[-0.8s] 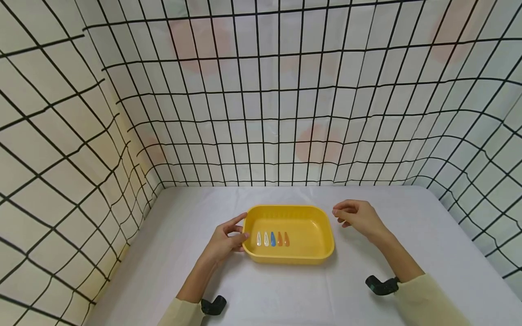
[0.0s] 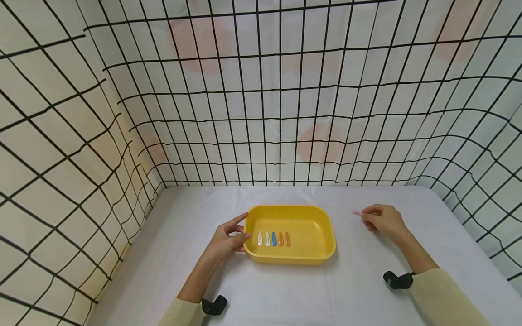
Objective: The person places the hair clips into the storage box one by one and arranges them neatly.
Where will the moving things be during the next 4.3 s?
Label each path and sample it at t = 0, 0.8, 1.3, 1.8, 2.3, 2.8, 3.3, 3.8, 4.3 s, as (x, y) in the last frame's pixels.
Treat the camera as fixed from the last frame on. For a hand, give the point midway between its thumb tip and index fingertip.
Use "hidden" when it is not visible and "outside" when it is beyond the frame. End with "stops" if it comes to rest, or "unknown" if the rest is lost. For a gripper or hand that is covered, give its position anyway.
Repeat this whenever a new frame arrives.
pink hair clip: (358, 213) (358, 212) (359, 212) (361, 212) (356, 214) (337, 217) (308, 219) (294, 231) (293, 240)
right hand: (365, 214) (361, 215) (363, 216) (364, 213) (358, 210) (339, 213) (312, 218) (297, 230) (297, 239)

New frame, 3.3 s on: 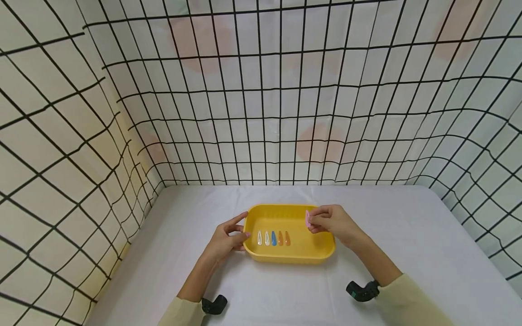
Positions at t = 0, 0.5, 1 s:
pink hair clip: (308, 218) (293, 230) (292, 239)
right hand: (312, 217) (297, 230) (297, 238)

